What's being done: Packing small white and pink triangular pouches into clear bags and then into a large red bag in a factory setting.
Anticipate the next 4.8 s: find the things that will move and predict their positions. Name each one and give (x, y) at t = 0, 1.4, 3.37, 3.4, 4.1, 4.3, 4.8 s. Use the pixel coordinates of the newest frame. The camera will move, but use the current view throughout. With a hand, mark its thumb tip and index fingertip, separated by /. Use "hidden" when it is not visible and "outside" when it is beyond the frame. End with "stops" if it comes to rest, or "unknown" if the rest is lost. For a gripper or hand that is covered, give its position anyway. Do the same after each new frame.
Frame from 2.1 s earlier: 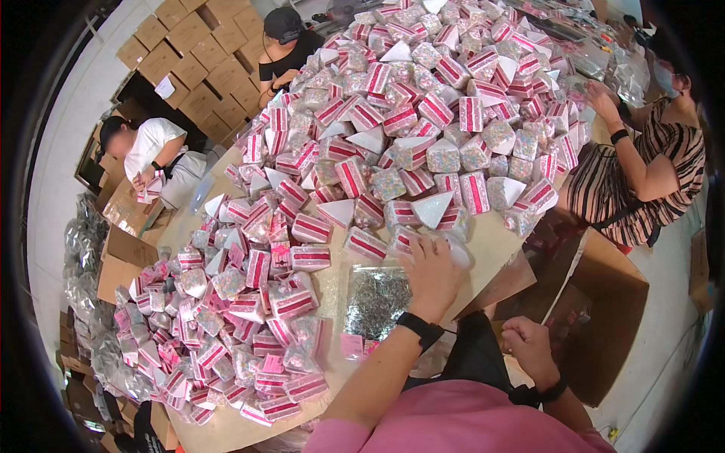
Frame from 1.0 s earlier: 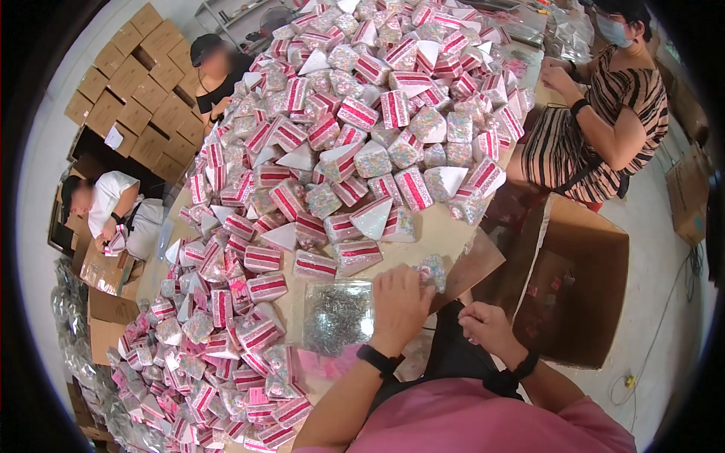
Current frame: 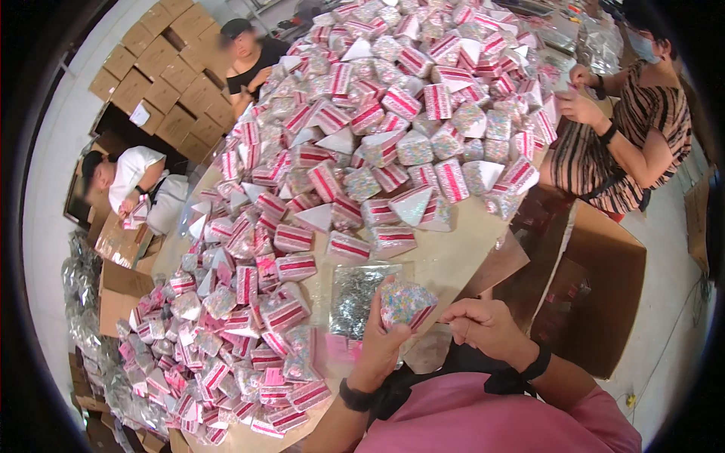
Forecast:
cake-slice pouch with sprinkles: (407, 305) (339, 332) stops
small pink tag: hidden (355, 359) (355, 358) (355, 358) (367, 352) (366, 354) (370, 367)
left hand: (410, 324)/(392, 281) (356, 350)/(300, 328) (354, 348)/(306, 332) (355, 348)/(307, 332) (355, 348)/(305, 340) (356, 349)/(309, 338) (338, 347)/(301, 333)
right hand: (453, 324)/(443, 321) (360, 352)/(355, 347) (364, 348)/(362, 347) (363, 348)/(362, 347) (366, 338)/(366, 334) (361, 338)/(363, 328) (359, 341)/(361, 336)

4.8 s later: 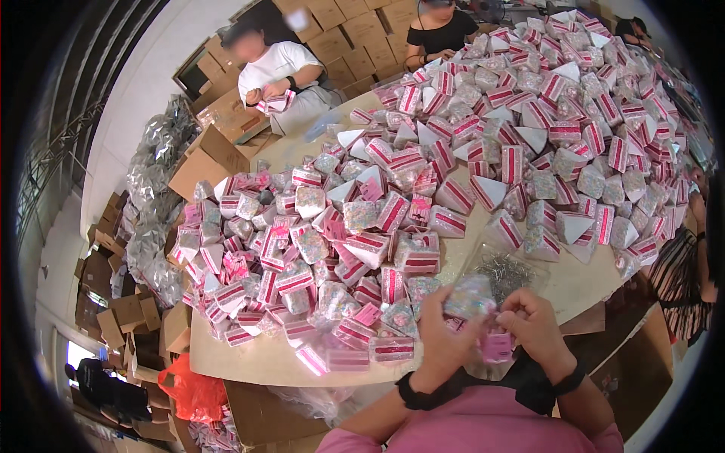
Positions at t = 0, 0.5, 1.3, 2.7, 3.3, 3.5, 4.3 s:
cake-slice pouch with sprinkles: (469, 301) (421, 294) stops
left hand: (475, 314)/(445, 285) (404, 304)/(396, 281) (498, 297)/(499, 292) (465, 285)/(465, 288) (484, 306)/(484, 307) (488, 305)/(489, 305) (592, 261)/(602, 243)
right hand: (501, 317)/(503, 314) (532, 311)/(529, 311) (531, 325)/(529, 327) (499, 304)/(499, 300) (496, 311)/(495, 307) (519, 305)/(518, 301) (586, 330)/(584, 331)

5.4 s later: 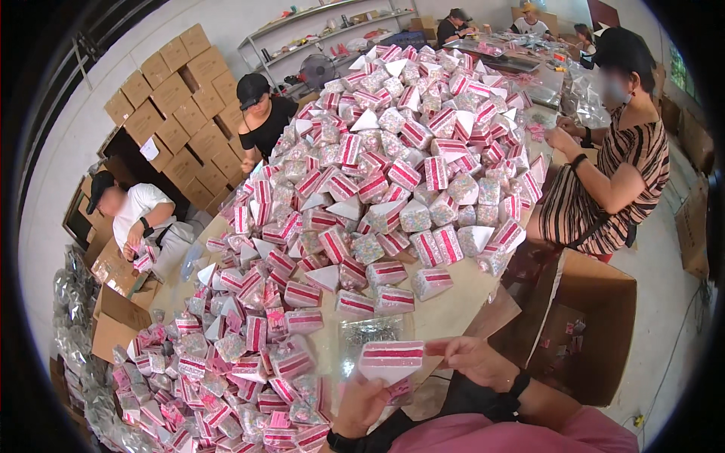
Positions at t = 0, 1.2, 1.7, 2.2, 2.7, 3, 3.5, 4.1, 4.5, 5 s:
white and pink triangular pouch: (391, 360) (322, 378) (327, 345) (357, 333) stops
small pink tag: hidden hidden hidden hidden (374, 392) (377, 393) (381, 392) (396, 413) (396, 381) (382, 387)
left hand: (381, 377)/(383, 348) (323, 391)/(312, 377) (323, 356)/(315, 347) (390, 387)/(393, 376) (369, 370)/(372, 372) (378, 373)/(379, 373) (375, 382)/(373, 380) (374, 410)/(371, 380) (367, 417)/(364, 412) (368, 389)/(373, 400)
right hand: (449, 360)/(447, 358) (402, 366)/(402, 364) (416, 368)/(417, 366) (414, 367)/(415, 365) (400, 353)/(401, 349) (389, 374)/(389, 371) (383, 372)/(383, 372) (372, 403)/(379, 409) (375, 406)/(377, 411) (389, 399)/(386, 391)

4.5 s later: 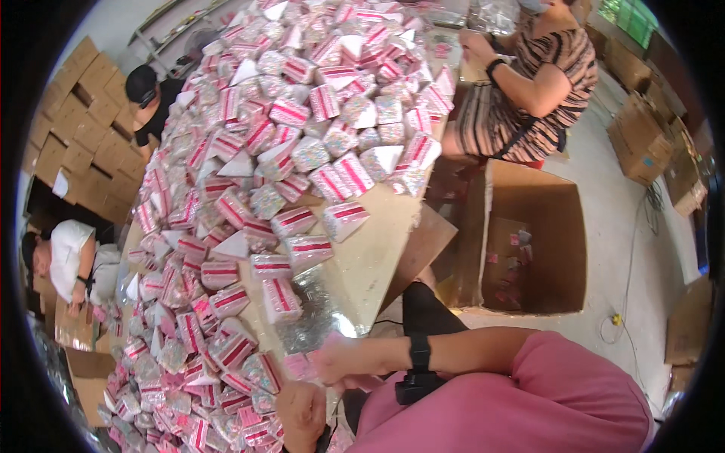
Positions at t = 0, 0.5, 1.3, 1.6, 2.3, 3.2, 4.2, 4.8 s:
white and pink triangular pouch: (281, 300) (281, 300) (249, 329) (263, 342) (257, 361) (257, 365) (265, 359) (259, 365)
small pink tag: (334, 343) (321, 354) (329, 354) (321, 361) (287, 384) (288, 384) (291, 383) (293, 380)
left hand: (320, 392)/(315, 387) (308, 361)/(319, 371) (253, 342)/(238, 327) (259, 365)/(261, 346) (277, 375)/(246, 358) (281, 375)/(242, 364) (284, 370)/(254, 356) (284, 371)/(242, 365)
right hand: (322, 377)/(328, 383) (334, 366)/(328, 357) (336, 344)/(336, 338) (313, 343)/(306, 337) (285, 374)/(272, 367) (286, 368)/(276, 364) (284, 368)/(280, 363) (292, 366)/(287, 361)

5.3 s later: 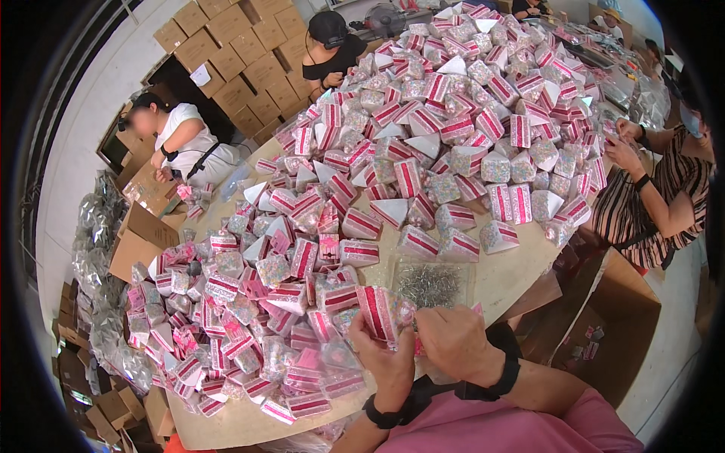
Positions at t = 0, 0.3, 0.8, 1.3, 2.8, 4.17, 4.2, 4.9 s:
white and pink triangular pouch: (384, 315) (386, 315) (399, 310) (180, 272) hidden hidden hidden hidden
small pink tag: (419, 345) (422, 346) (429, 345) (196, 260) hidden hidden hidden hidden
left hand: (408, 327)/(368, 309) (411, 328)/(372, 309) (416, 329)/(380, 307) (197, 304)/(196, 289) (414, 300)/(409, 302) (416, 311)/(418, 316) (415, 310)/(418, 316) (396, 335)/(399, 323)
right hand: (424, 330)/(431, 331) (425, 329)/(430, 327) (421, 325)/(414, 291) (458, 304)/(449, 299) (460, 324)/(453, 324) (445, 316)/(441, 311) (446, 315)/(443, 309) (458, 313)/(457, 313)

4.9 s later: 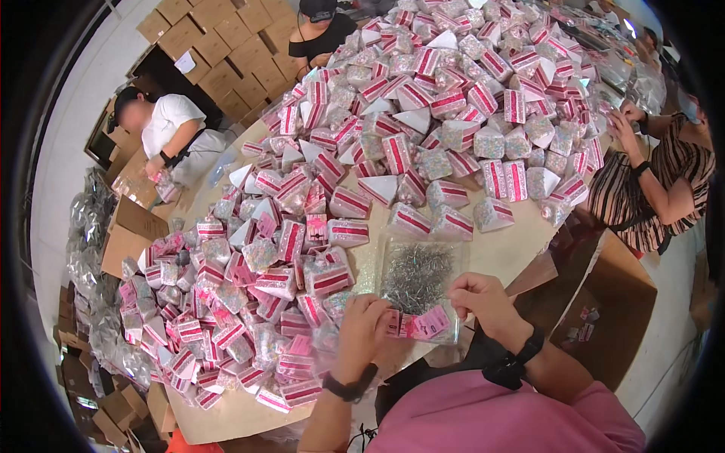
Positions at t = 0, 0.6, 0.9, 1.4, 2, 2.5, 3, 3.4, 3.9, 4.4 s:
small pink tag: (392, 323) (392, 323) (396, 321) (402, 319) (422, 315) (435, 325) (441, 303) (456, 329) (466, 348) (465, 363)
left hand: (388, 318)/(391, 306) (394, 325)/(395, 311) (396, 327)/(394, 315) (380, 304)/(378, 303) (392, 300)/(398, 298) (424, 319)/(428, 312) (403, 335)/(405, 312) (416, 317)/(411, 313) (413, 318)/(407, 318) (407, 334)/(408, 313)
right hand: (452, 295)/(451, 295) (446, 306)/(445, 305) (435, 308)/(434, 309) (435, 304)/(436, 304) (442, 283)/(444, 281) (430, 289)/(434, 290) (432, 286)/(430, 290) (423, 296)/(422, 298) (419, 304)/(418, 310) (402, 333)/(407, 342)

